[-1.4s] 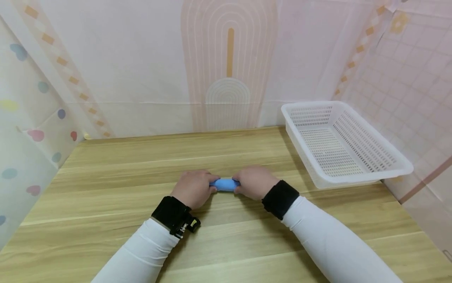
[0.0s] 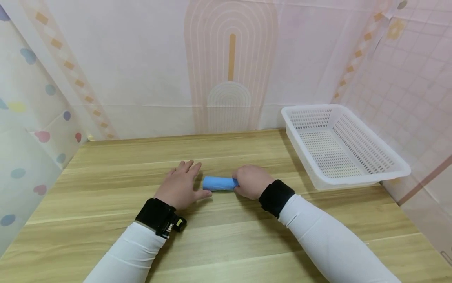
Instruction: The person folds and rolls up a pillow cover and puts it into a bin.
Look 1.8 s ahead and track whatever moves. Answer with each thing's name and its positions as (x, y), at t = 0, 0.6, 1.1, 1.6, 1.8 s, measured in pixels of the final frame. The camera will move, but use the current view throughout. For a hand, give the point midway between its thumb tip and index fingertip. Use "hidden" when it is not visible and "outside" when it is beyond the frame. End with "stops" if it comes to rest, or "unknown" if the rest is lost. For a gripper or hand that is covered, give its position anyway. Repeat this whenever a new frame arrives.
rolled blue pillow cover: (227, 184) (231, 180) (236, 175) (248, 151) (266, 138)
right hand: (227, 188) (230, 183) (233, 178) (249, 157) (265, 145)

